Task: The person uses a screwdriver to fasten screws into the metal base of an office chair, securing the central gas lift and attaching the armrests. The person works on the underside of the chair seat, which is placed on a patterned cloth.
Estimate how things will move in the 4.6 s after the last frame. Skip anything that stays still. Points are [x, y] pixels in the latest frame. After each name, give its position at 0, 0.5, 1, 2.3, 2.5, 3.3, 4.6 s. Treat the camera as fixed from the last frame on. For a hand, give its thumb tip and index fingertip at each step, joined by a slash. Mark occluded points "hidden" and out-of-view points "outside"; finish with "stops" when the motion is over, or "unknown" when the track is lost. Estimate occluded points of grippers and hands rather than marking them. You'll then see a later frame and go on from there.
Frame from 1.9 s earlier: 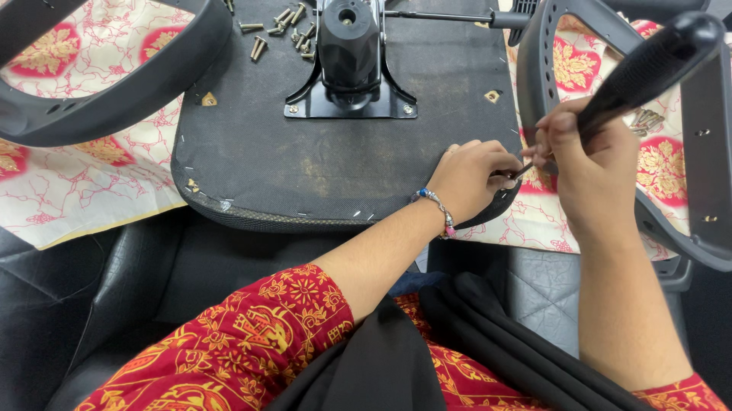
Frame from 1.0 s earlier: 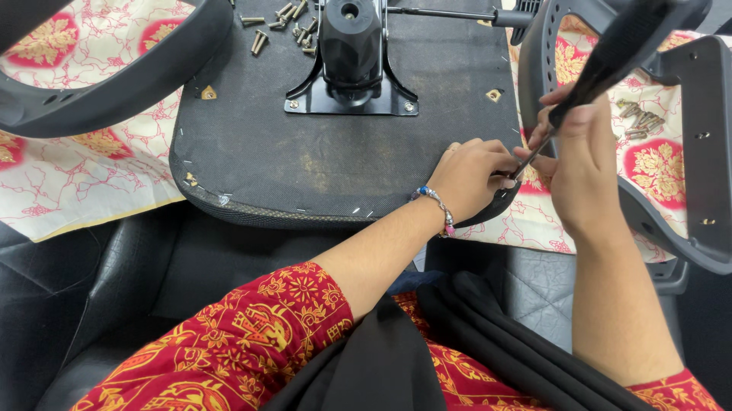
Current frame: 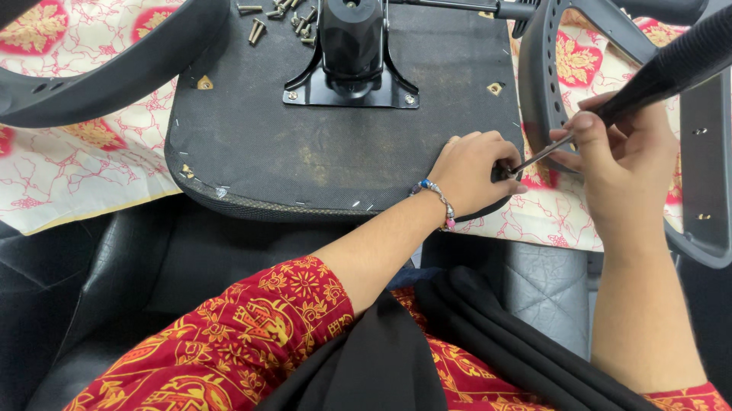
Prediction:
black-handled screwdriver: [635, 91] [619, 77] [618, 84] [640, 100] [625, 92] [633, 93] [623, 94]
left hand: [520, 191]/[510, 174] [514, 177]/[515, 172] [517, 183]/[508, 171] [515, 191]/[512, 172] [517, 184]/[513, 169] [514, 178]/[513, 174] [518, 188]/[511, 171]
right hand: [578, 113]/[590, 104] [594, 106]/[573, 84] [554, 99]/[565, 103] [571, 115]/[570, 111] [593, 106]/[554, 107] [565, 114]/[575, 99] [557, 113]/[584, 102]

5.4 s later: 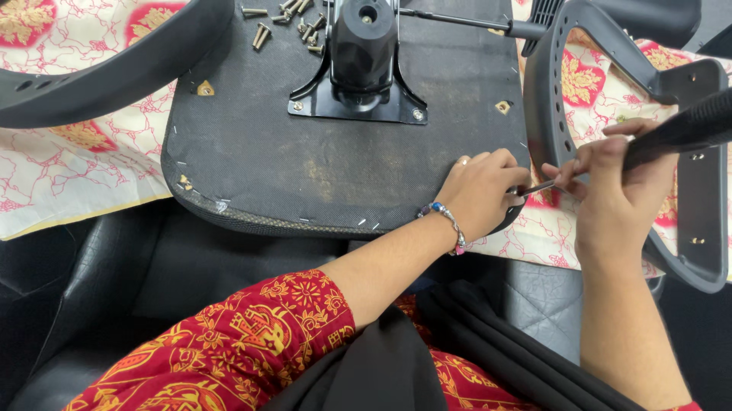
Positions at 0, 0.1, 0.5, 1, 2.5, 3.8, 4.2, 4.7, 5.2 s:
black-handled screwdriver: [646, 145] [642, 129] [642, 145] [640, 126] [609, 139] [601, 127] [632, 149] [619, 137] [603, 135]
right hand: [614, 136]/[616, 137] [639, 145]/[615, 133] [592, 136]/[616, 135] [599, 138]/[593, 133] [555, 154]/[580, 143] [557, 159]/[583, 148] [617, 170]/[578, 154] [569, 148]/[581, 139] [559, 153]/[588, 149]

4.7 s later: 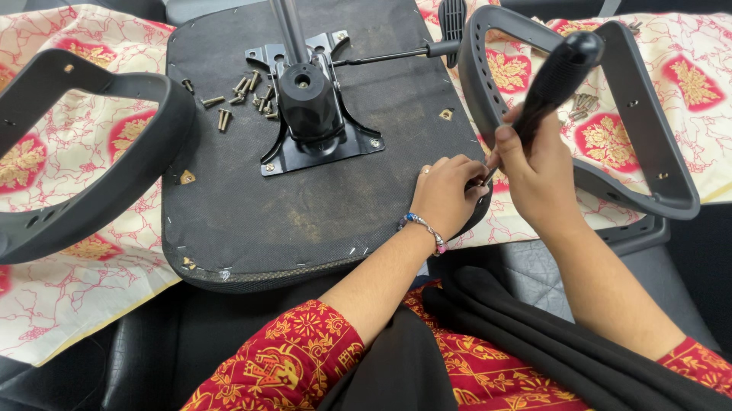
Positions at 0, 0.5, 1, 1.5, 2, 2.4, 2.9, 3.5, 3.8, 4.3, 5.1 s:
black-handled screwdriver: [538, 105] [525, 107] [542, 101] [529, 101] [516, 111] [577, 118] [545, 116] [528, 110] [540, 118] [511, 113] [559, 119]
right hand: [500, 126]/[510, 115] [494, 133]/[518, 122] [525, 125]/[512, 119] [508, 130]/[503, 111] [496, 150]/[505, 118] [529, 132]/[544, 112] [500, 143]/[524, 127] [507, 143]/[500, 133] [495, 138]/[503, 139] [485, 152]/[493, 131] [511, 131]/[531, 126]

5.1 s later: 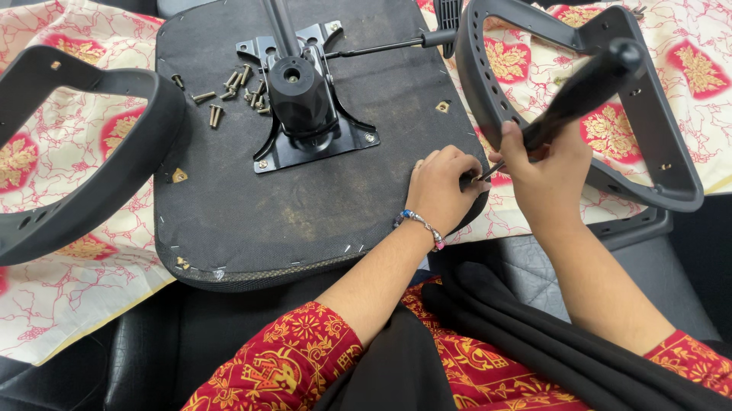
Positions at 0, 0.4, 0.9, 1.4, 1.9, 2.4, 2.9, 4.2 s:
black-handled screwdriver: [557, 112] [533, 97] [537, 99] [544, 113] [563, 102] [518, 103] [510, 115] [418, 172]
left hand: [485, 186]/[476, 177] [484, 182]/[478, 174] [484, 183]/[477, 177] [481, 182]/[478, 176] [483, 182]/[479, 177] [486, 182]/[478, 174] [485, 182]/[478, 172] [378, 162]/[381, 136]
right hand: [507, 124]/[528, 119] [527, 114]/[506, 101] [501, 121]/[525, 97] [508, 152]/[490, 145] [516, 120]/[520, 124] [497, 124]/[490, 128] [483, 167]/[465, 133] [426, 161]/[409, 160]

